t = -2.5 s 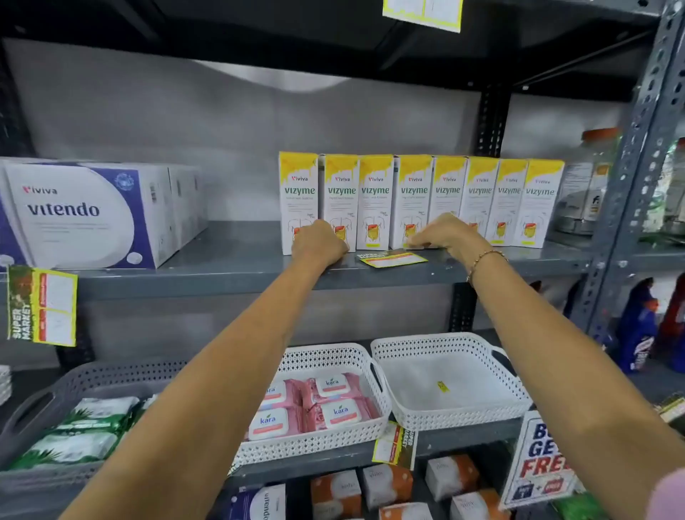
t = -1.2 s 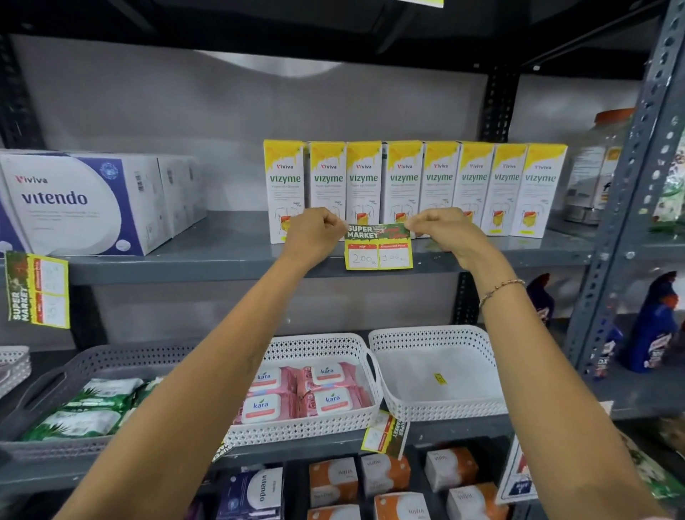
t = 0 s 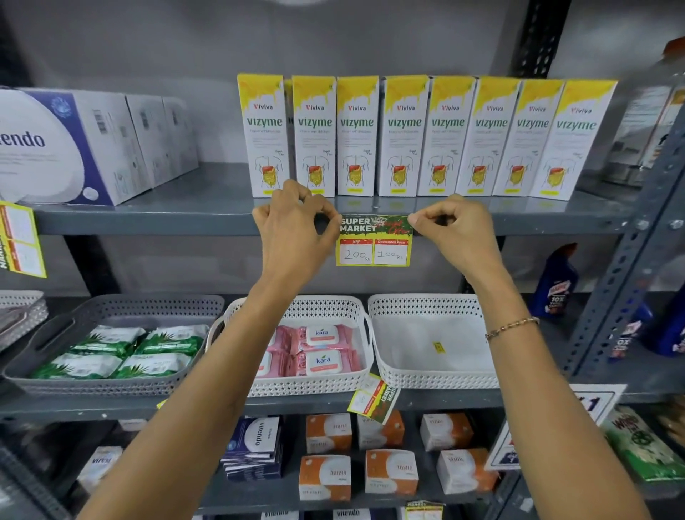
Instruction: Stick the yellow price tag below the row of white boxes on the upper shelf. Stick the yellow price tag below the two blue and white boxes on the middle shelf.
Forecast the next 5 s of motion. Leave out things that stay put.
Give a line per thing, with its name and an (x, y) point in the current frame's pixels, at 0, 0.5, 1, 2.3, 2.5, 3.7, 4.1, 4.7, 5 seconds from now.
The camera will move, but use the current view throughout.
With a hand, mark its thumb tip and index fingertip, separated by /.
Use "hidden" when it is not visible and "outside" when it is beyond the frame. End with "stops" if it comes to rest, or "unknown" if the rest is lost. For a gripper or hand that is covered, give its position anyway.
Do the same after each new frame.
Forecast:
yellow price tag marked 350/200: (19, 240) (19, 240) (19, 240) (19, 240) (19, 240) (29, 238) (32, 241) (3, 243) (9, 244)
left hand: (337, 214)/(335, 214) (335, 218)/(334, 219) (334, 220)/(334, 222) (365, 216)/(341, 194) (343, 215)/(331, 197) outside/(11, 270) outside outside outside
right hand: (411, 215)/(412, 217) (410, 217)/(411, 220) (410, 219)/(411, 221) (389, 215)/(417, 207) (408, 217)/(428, 209) outside outside (18, 215)/(25, 223) (23, 215)/(25, 222)

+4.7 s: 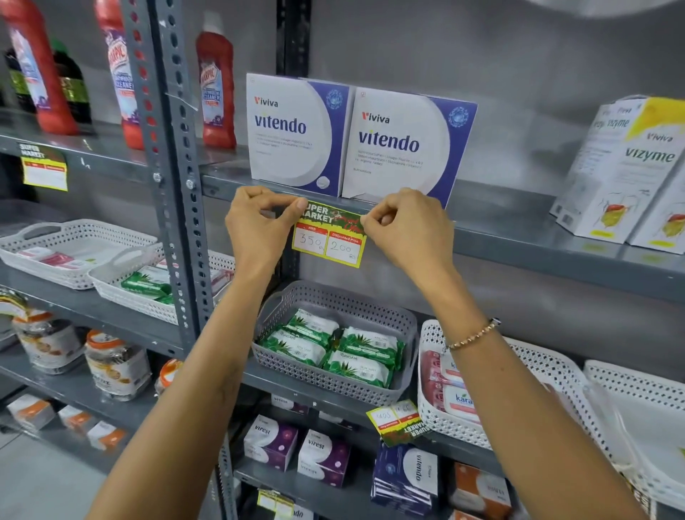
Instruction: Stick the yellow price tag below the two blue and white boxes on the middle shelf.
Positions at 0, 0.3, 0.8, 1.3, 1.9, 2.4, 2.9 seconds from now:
left hand: (307, 197)/(299, 191) (305, 199)/(297, 195) (311, 200)/(300, 194) (308, 196)/(300, 194) (308, 199)/(300, 198) (326, 197)/(301, 186) (316, 204)/(298, 196)
right hand: (374, 215)/(371, 222) (374, 214)/(369, 221) (377, 214)/(371, 221) (374, 211)/(370, 218) (377, 215)/(368, 223) (343, 194)/(370, 202) (351, 206)/(379, 207)

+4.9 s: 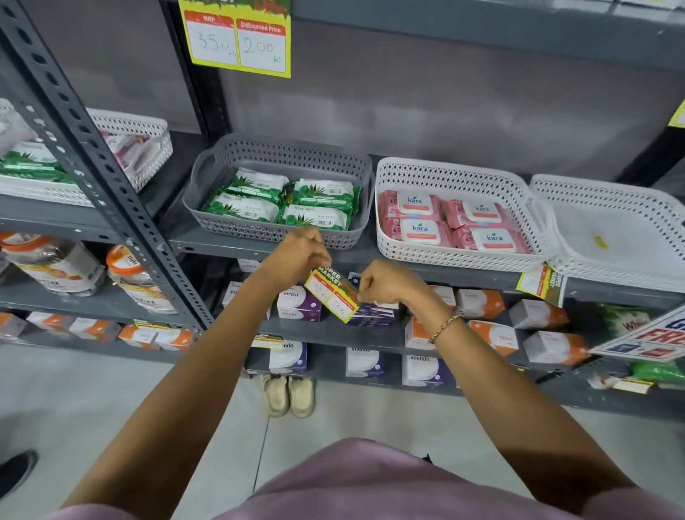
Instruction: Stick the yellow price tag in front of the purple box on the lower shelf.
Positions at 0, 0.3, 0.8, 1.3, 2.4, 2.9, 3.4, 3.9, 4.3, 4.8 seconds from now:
yellow supermarket price tag: (334, 293) (329, 279) (298, 262) (276, 274) (279, 269) stops
left hand: (325, 264)/(326, 258) (305, 258)/(298, 260) (261, 244)/(266, 247) (246, 261)/(248, 262) (249, 257)/(248, 258) (249, 257)/(248, 259) (263, 254)/(245, 251) (274, 256)/(246, 248) (257, 253)/(241, 250) (245, 254)/(237, 256)
right hand: (359, 298)/(362, 300) (346, 264)/(354, 271) (321, 250)/(321, 254) (292, 263)/(297, 269) (297, 262)/(302, 268) (298, 261)/(304, 268) (292, 261)/(309, 266) (281, 263)/(307, 278) (288, 266)/(310, 276) (312, 272)/(325, 277)

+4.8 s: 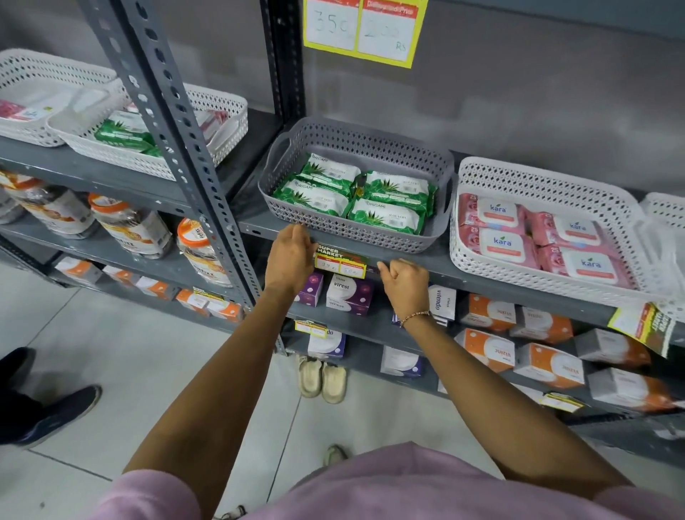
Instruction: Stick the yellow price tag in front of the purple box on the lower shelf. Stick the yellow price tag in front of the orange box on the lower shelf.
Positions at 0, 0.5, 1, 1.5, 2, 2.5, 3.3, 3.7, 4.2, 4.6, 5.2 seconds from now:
yellow supermarket price tag: (641, 324) (641, 324) (641, 322) (598, 363) (554, 344) (546, 331) (525, 321) (523, 318) (522, 315) stops
left hand: (311, 245)/(303, 247) (558, 312)/(539, 312) (632, 334)/(618, 334) (613, 336)/(595, 323) (551, 323)/(546, 320) (540, 312)/(536, 318) (513, 303)/(513, 302) (513, 299)/(507, 297) (512, 301)/(508, 299) (517, 300)/(512, 300) (517, 297)/(508, 301)
right hand: (375, 273)/(392, 282) (600, 305)/(603, 334) (666, 347)/(666, 363) (649, 385)/(660, 393) (608, 349)/(604, 354) (600, 335)/(598, 337) (589, 326)/(576, 325) (580, 326)/(574, 320) (565, 318)/(571, 319) (570, 328)/(578, 320) (571, 310)/(577, 317)

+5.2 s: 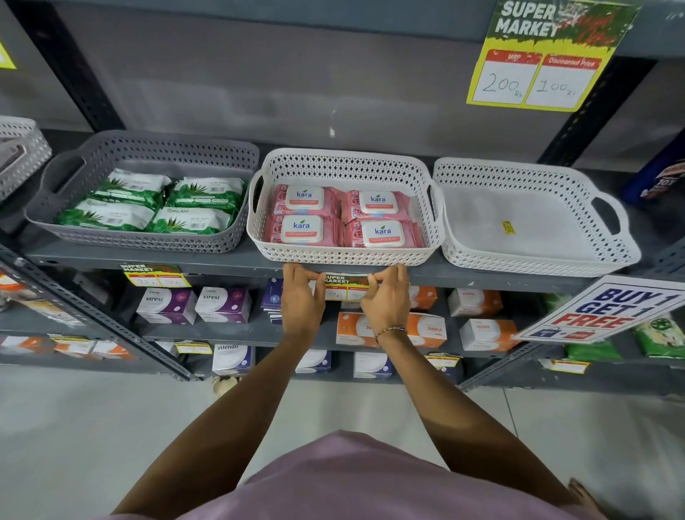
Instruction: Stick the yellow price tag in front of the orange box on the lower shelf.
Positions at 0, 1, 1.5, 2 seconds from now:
left hand: (322, 276)/(316, 281) (331, 279)/(314, 285) (338, 281)/(316, 284) (314, 272)/(310, 284)
right hand: (373, 277)/(378, 282) (360, 276)/(385, 273) (350, 281)/(382, 274) (373, 276)/(392, 277)

